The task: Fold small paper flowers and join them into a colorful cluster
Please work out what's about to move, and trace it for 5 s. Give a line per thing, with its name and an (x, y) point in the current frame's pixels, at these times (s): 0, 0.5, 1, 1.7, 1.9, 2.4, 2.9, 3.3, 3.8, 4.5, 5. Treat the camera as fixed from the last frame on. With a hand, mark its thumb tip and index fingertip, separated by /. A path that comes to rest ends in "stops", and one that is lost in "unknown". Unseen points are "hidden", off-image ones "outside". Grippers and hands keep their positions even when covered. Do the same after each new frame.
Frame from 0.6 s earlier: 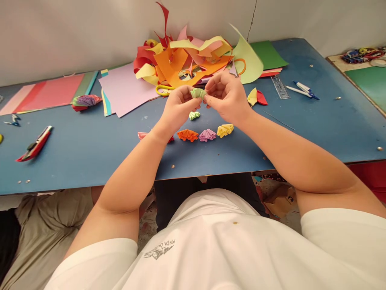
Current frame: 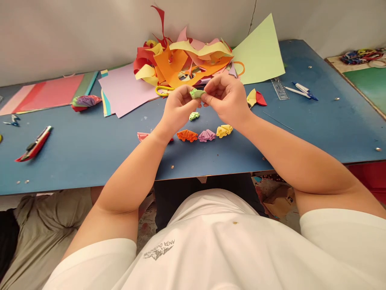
light green folded paper flower cluster: (197, 94) (195, 94) (196, 92) (195, 91) (194, 92) (195, 93) (195, 94) (202, 98) (202, 99) (202, 101) (202, 104)
left hand: (206, 98)/(193, 100) (204, 98)/(192, 98) (202, 96)/(196, 99) (205, 95)/(194, 99) (206, 93)/(194, 99) (206, 96)/(197, 100) (207, 97)/(199, 98) (205, 92)/(203, 97) (205, 92)/(203, 98) (202, 94)/(201, 101) (203, 97)/(202, 103)
right hand: (190, 96)/(205, 93) (191, 97)/(203, 95) (191, 96)/(201, 90) (196, 97)/(202, 88) (202, 97)/(203, 88) (203, 100)/(198, 91) (201, 94)/(200, 95) (207, 94)/(206, 98) (201, 94)/(197, 94) (200, 98)/(196, 97) (197, 103)/(198, 101)

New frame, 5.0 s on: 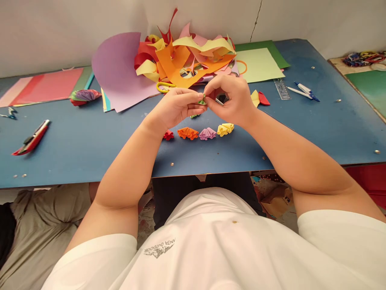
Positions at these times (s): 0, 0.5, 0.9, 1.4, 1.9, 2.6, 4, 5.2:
light green folded paper flower cluster: (203, 101) (202, 100) (204, 96) (204, 98) (202, 92) (198, 91) (197, 89) (203, 95)
left hand: (204, 94)/(203, 101) (203, 93)/(203, 98) (204, 91)/(202, 93) (206, 89)/(202, 96) (207, 96)/(199, 93) (203, 94)/(194, 97) (207, 97)/(196, 96) (206, 88)/(201, 94)
right hand: (198, 100)/(198, 99) (196, 97)/(198, 97) (192, 104)/(198, 96) (197, 101)/(205, 101) (202, 95)/(197, 96) (193, 95)/(198, 91) (195, 95)/(198, 94) (202, 90)/(199, 95)

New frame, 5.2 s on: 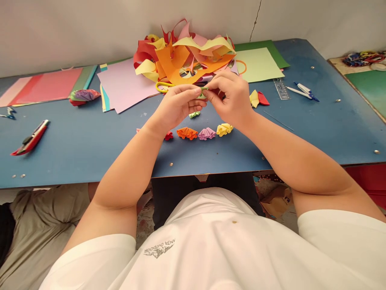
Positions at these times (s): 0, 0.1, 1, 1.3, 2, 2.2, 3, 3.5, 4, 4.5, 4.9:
light green folded paper flower cluster: (202, 95) (202, 97) (200, 96) (202, 98) (200, 98) (200, 101) (201, 92) (194, 92) (194, 90) (200, 99) (202, 101)
small green folded paper petal unit: hidden hidden hidden hidden hidden hidden hidden hidden (204, 107) (202, 99) (204, 97)
left hand: (206, 87)/(200, 94) (206, 89)/(201, 96) (198, 88)/(200, 95) (199, 93)/(202, 99) (205, 87)/(199, 97) (204, 91)/(200, 101) (204, 88)/(200, 94) (193, 94)/(194, 87) (194, 93)/(189, 90) (203, 95)/(199, 95) (205, 94)/(200, 99)
right hand: (201, 89)/(198, 95) (200, 92)/(199, 98) (202, 96)/(196, 98) (199, 99)/(195, 95) (202, 95)/(196, 100) (197, 100)/(195, 98) (196, 95)/(199, 97) (202, 114)/(193, 118) (208, 111)/(201, 111) (200, 105)/(198, 103) (195, 105)/(202, 98)

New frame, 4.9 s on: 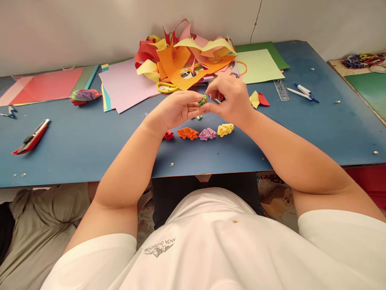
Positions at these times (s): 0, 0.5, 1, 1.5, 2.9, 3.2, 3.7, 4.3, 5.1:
light green folded paper flower cluster: (203, 101) (204, 100) (201, 98) (201, 95) (201, 94) (198, 93) (198, 95) (196, 91) (196, 90)
left hand: (206, 95)/(201, 100) (205, 95)/(204, 101) (204, 90)/(203, 96) (202, 89)/(198, 91) (211, 106)/(201, 102) (206, 100)/(195, 98) (207, 102)/(195, 101) (206, 95)/(191, 96) (206, 94)/(193, 96)
right hand: (196, 105)/(203, 99) (195, 107)/(205, 100) (198, 102)/(200, 98) (198, 102)/(200, 104) (194, 98)/(205, 99) (194, 98)/(200, 98) (198, 98)/(203, 94) (201, 97)/(203, 88) (199, 99)/(202, 84)

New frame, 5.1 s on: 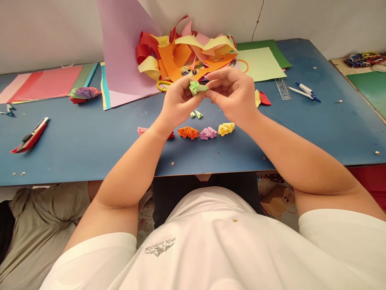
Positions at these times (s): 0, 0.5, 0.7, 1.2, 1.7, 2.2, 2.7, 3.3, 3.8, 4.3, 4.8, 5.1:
light green folded paper flower cluster: (197, 88) (197, 89) (197, 90) (199, 90) (206, 97) (204, 97) (203, 103) (204, 99) (199, 94) (203, 96) (202, 96) (205, 91)
left hand: (207, 92)/(193, 94) (205, 94)/(193, 95) (206, 95)/(194, 96) (204, 97)/(193, 99) (211, 92)/(203, 96) (204, 89)/(207, 94) (203, 98)/(204, 99) (205, 94)/(205, 96) (200, 85)/(196, 89) (205, 89)/(198, 94) (205, 87)/(204, 86) (211, 95)/(202, 93)
right hand: (200, 97)/(203, 83) (202, 94)/(201, 84) (202, 93)/(202, 84) (193, 93)/(199, 89) (199, 94)/(202, 96) (208, 91)/(201, 97) (196, 101)/(199, 99) (199, 96)/(198, 98) (194, 107)/(201, 104) (199, 100)/(202, 99) (202, 95)/(198, 98) (199, 95)/(200, 93)

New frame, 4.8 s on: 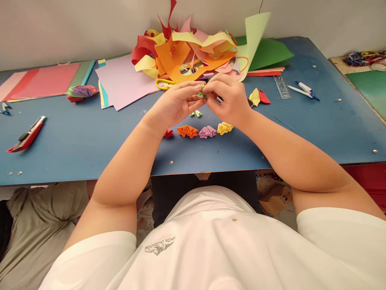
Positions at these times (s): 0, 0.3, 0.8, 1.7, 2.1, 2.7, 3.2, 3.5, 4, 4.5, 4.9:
light green folded paper flower cluster: (201, 95) (204, 90) (203, 84) (199, 85) (198, 85) (196, 83) (201, 89) (205, 92) (202, 95) (200, 101) (203, 96)
left hand: (204, 85)/(203, 85) (210, 94)/(201, 91) (209, 96)/(197, 88) (206, 92)/(195, 92) (205, 91)/(193, 92) (206, 87)/(193, 92) (209, 98)/(198, 93) (209, 82)/(200, 90) (203, 88)/(200, 93) (201, 96)/(198, 103) (203, 91)/(206, 92)
right hand: (201, 93)/(197, 96) (198, 93)/(199, 92) (196, 89)/(202, 81) (204, 98)/(200, 83) (197, 95)/(199, 83) (197, 92)/(199, 92) (195, 90)/(203, 95) (198, 89)/(205, 94) (198, 88)/(198, 90) (194, 98)/(196, 94) (193, 93)/(198, 91)

